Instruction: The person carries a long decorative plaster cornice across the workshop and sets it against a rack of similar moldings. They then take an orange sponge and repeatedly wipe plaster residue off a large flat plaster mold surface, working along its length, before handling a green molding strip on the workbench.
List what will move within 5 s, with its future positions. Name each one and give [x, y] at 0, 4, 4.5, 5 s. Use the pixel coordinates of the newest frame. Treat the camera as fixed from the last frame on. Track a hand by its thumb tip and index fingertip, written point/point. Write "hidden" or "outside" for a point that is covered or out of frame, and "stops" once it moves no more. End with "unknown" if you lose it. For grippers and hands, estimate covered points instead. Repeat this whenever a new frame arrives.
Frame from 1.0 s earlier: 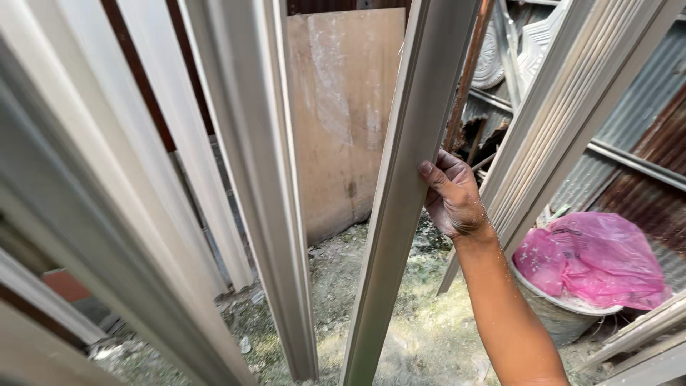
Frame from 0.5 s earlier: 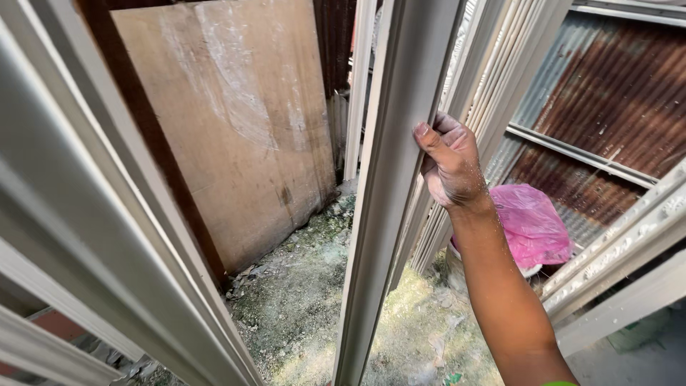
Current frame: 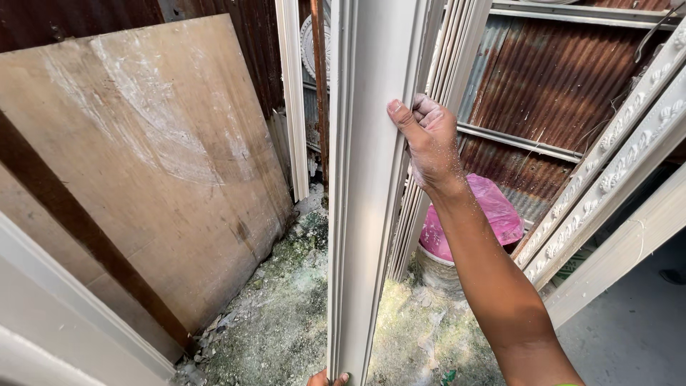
smooth coved plaster cornice: [367, 193] [345, 5] [340, 2] [365, 18]
right hand: [395, 105]/[392, 102] outside outside outside

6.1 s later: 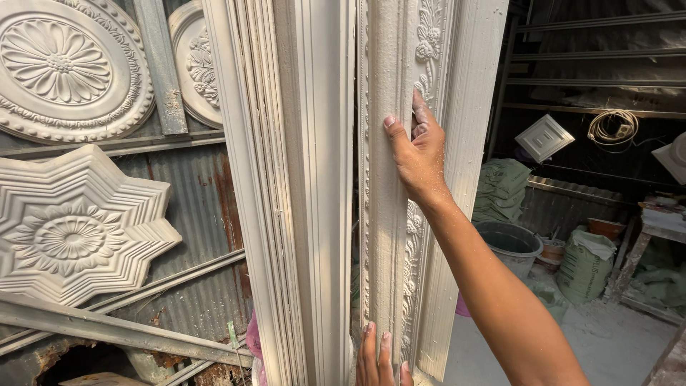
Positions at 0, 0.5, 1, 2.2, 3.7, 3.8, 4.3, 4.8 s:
floral-patterned plaster cornice: [388, 193] [395, 173] [422, 194] [370, 165] stops
wide plain plaster cornice: hidden hidden hidden [418, 194] [394, 168] stops
narrow plain plaster cornice: [244, 193] [244, 193] [244, 193] [244, 193] [183, 184] [189, 180] [206, 168] [223, 174]
left hand: [399, 364]/[382, 336] [396, 320]/[382, 287] [414, 358]/[404, 336] outside [189, 218]/[201, 205] [191, 204]/[205, 194] [193, 179]/[213, 173] [205, 187]/[223, 186]
right hand: [387, 115]/[411, 86] [404, 75]/[428, 45] [420, 179]/[443, 145] [399, 241]/[397, 215] [161, 104]/[174, 57] [165, 93]/[178, 47] [174, 66]/[194, 21] [196, 82]/[218, 46]

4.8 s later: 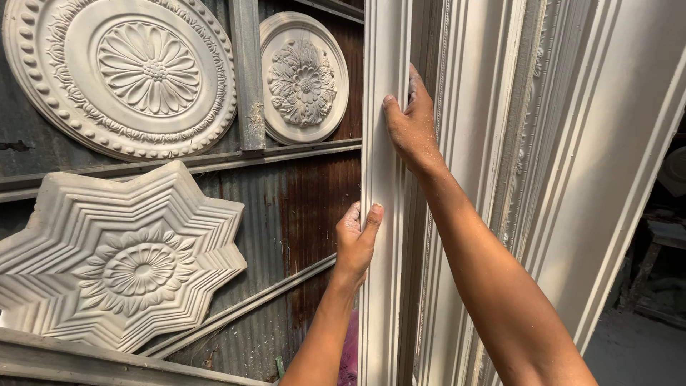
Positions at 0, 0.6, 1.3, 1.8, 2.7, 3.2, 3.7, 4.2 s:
smooth coved plaster cornice: [469, 161] [469, 161] [469, 161] [450, 308] outside hidden hidden hidden
narrow plain plaster cornice: [384, 193] [389, 222] [380, 268] [377, 284] hidden hidden hidden hidden
left hand: [378, 206]/[382, 206] [381, 233]/[383, 233] [381, 293]/[367, 276] [433, 357]/[425, 345] outside outside outside outside
right hand: [387, 95]/[409, 59] [406, 220]/[434, 182] outside outside outside outside outside outside

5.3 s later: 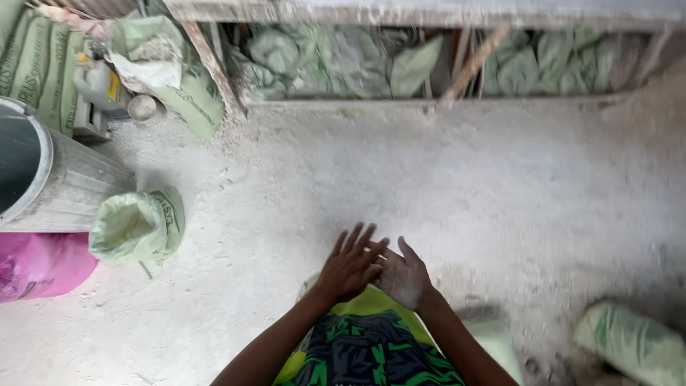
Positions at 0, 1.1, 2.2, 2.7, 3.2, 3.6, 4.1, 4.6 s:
left hand: [381, 265]/[384, 237] [253, 8]/[252, 8] outside outside/[166, 1] outside outside outside outside
right hand: [400, 236]/[362, 241] [308, 18]/[303, 23] outside outside outside outside outside outside

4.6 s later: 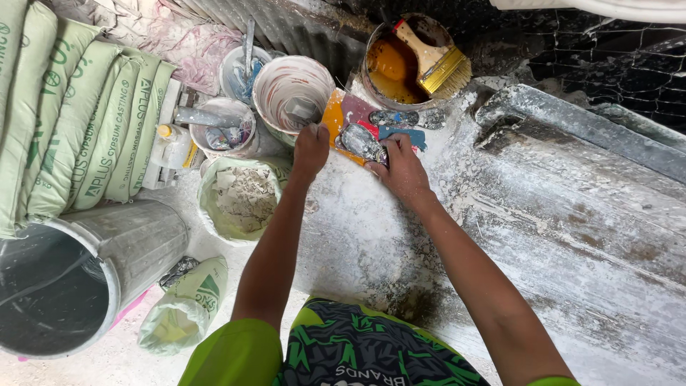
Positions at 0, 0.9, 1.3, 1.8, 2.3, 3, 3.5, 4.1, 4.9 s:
plaster-crusted putty knife: [364, 146] [352, 138] [350, 166] stops
flat orange scraper: [334, 124] [327, 201] [347, 220] [398, 245] [395, 235] [412, 241] [402, 247] [412, 199] [446, 212]
left hand: [328, 114]/[324, 127] [328, 213]/[320, 208] [342, 238]/[339, 224] [400, 234]/[395, 205] [393, 228]/[395, 210] [403, 233]/[401, 216] [410, 240]/[404, 217] [417, 191]/[419, 169] [452, 197]/[450, 180]
right hand: [368, 167]/[383, 143] [364, 160]/[365, 138] [429, 223]/[422, 216] [509, 300]/[522, 290] [500, 302]/[515, 293] [494, 304]/[511, 296] [490, 305]/[507, 297] [489, 306]/[504, 297] [486, 312]/[502, 302]

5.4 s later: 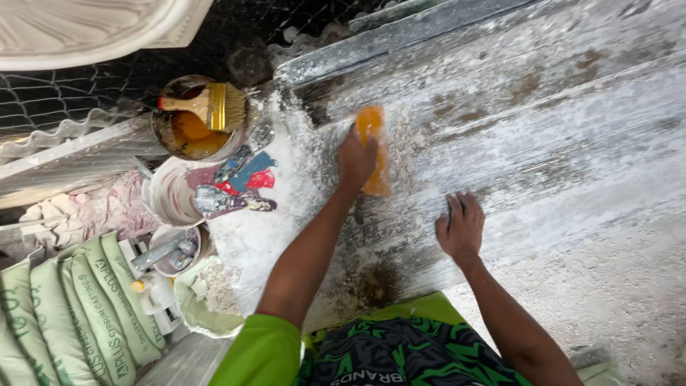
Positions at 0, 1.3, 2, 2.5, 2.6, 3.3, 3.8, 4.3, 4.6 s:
flat orange scraper: [374, 151] [332, 256] [309, 307] [296, 328] [309, 325] [321, 304] [313, 261] [241, 292] [268, 298]
left hand: [368, 134]/[351, 118] [324, 250]/[313, 240] [291, 300]/[277, 291] [292, 314]/[280, 300] [308, 305]/[295, 291] [321, 289]/[306, 273] [320, 283]/[312, 263] [248, 272]/[228, 263] [279, 300]/[265, 280]
right hand: [441, 214]/[447, 194] [446, 215]/[449, 196] [447, 235]/[448, 214] [432, 245]/[440, 219] [430, 247]/[439, 220] [424, 255]/[436, 225] [423, 252]/[434, 224] [415, 247]/[429, 218] [416, 248]/[430, 219]

